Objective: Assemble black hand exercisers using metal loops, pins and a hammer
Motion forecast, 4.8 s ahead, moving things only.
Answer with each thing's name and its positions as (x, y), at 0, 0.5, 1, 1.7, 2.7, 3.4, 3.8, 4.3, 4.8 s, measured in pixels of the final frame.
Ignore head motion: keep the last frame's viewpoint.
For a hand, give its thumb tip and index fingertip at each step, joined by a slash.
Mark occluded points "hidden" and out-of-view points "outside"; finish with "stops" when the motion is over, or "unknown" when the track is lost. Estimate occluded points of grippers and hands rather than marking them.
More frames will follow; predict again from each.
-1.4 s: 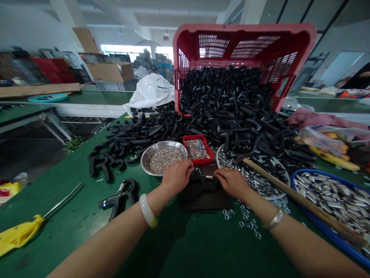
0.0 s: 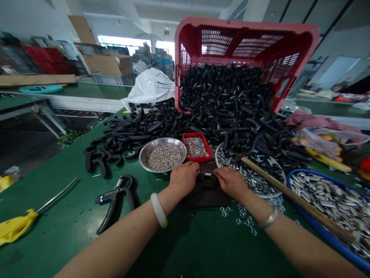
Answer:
right hand: (218, 175)/(213, 174) (218, 176)/(212, 173) (205, 168)/(202, 169) (206, 176)/(205, 178) (208, 176)/(204, 174) (208, 178)/(204, 176) (208, 178)/(203, 175) (205, 177)/(203, 176) (204, 178)/(202, 175)

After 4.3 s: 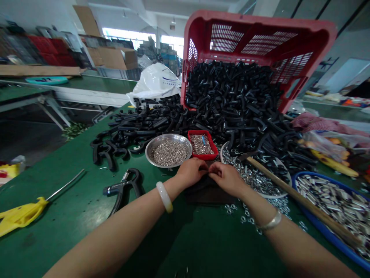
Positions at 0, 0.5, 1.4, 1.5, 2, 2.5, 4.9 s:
wooden-handled hammer: (290, 190) (290, 190) (287, 189) (293, 195) (271, 204) (279, 201) (322, 207)
left hand: (206, 171)/(208, 169) (202, 172)/(202, 169) (211, 192)/(213, 177) (209, 193)/(213, 175) (206, 189)/(211, 175) (205, 189)/(211, 175) unknown
right hand: (211, 175)/(209, 173) (209, 175)/(208, 173) (286, 191)/(286, 188) (283, 194)/(282, 192) (286, 221)/(272, 195) (290, 218)/(276, 190) (342, 213)/(335, 202)

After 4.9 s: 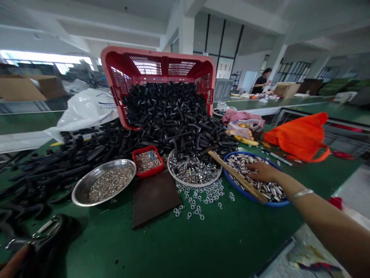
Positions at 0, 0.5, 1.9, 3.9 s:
metal spring: hidden (248, 160) (188, 192) (201, 180)
right hand: (249, 173)/(246, 167) (245, 162)/(244, 162) (189, 194)/(187, 190) (200, 184)/(196, 176)

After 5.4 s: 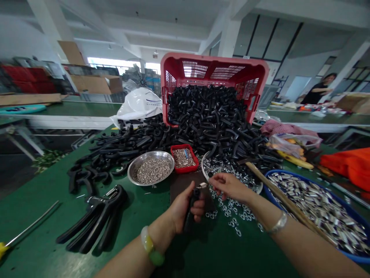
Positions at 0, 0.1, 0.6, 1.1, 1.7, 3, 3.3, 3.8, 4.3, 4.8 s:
black exerciser handle with adjuster socket: (191, 205) (188, 199) (191, 194) (192, 194) (190, 197) (188, 192) (188, 195) (189, 195) (184, 189) (186, 183)
metal spring: (203, 185) (193, 179) hidden hidden hidden hidden hidden (189, 177) (187, 170) (186, 167)
metal adjuster fitting: hidden hidden hidden hidden hidden hidden hidden (222, 168) (190, 178) (195, 178)
left hand: (193, 182)/(200, 198) (187, 177)/(194, 189) (190, 176)/(195, 185) (191, 177)/(197, 186) (193, 178)/(197, 188) (189, 173)/(193, 178) (191, 175)/(195, 179) (191, 176)/(196, 181) (184, 174)/(191, 183) (193, 176)/(191, 180)
right hand: (213, 179)/(213, 181) (224, 173)/(224, 174) (231, 175)/(230, 173) (217, 174)/(215, 172) (195, 180)/(193, 177) (225, 171)/(220, 170) (224, 175)/(221, 174) (219, 174)/(220, 169) (194, 189)/(190, 178) (197, 175)/(196, 190)

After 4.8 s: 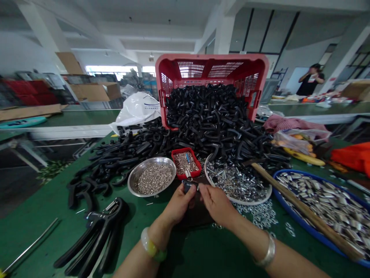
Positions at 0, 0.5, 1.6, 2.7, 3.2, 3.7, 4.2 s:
wooden-handled hammer: (290, 197) (290, 197) (290, 197) (275, 200) (255, 210) (258, 212) (259, 213)
metal spring: (188, 175) (186, 178) (206, 191) stops
left hand: (196, 185)/(195, 188) (193, 179)/(192, 185) (201, 209)/(196, 192) unknown
right hand: (200, 184)/(200, 199) (199, 180)/(202, 188) (204, 194)/(204, 192) (263, 189)/(267, 183) (246, 202)/(247, 195) (247, 204)/(248, 197) (248, 205)/(247, 196)

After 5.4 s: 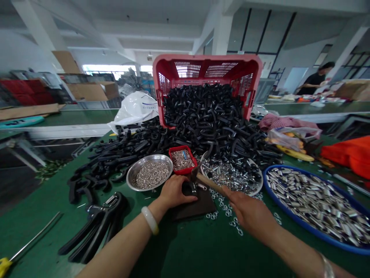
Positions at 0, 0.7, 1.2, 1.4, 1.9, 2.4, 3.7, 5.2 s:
wooden-handled hammer: (228, 195) (248, 178) stops
black exerciser handle with adjuster socket: (189, 188) (197, 185) (188, 193) (189, 192) (190, 193) (183, 195) (189, 195) (192, 193)
curved black exerciser handle: hidden hidden (122, 174) (123, 174) (120, 178) (165, 192) (179, 190) (188, 182)
metal spring: (202, 186) (204, 174) (197, 178) (198, 178) (198, 178) (192, 174) (195, 179) (198, 185)
left hand: (195, 198)/(188, 181) (207, 197)/(190, 178) (123, 179)/(127, 170) (124, 173)/(129, 171) (120, 182)/(130, 177) (170, 169)/(173, 172) (183, 175)/(188, 180) (200, 211)/(192, 176)
right hand: (235, 204)/(222, 185) (203, 176)/(198, 178) (189, 178)/(191, 183) (190, 177)/(192, 183) (192, 178)/(192, 183) (185, 177)/(184, 179) (187, 180)/(186, 181) unknown

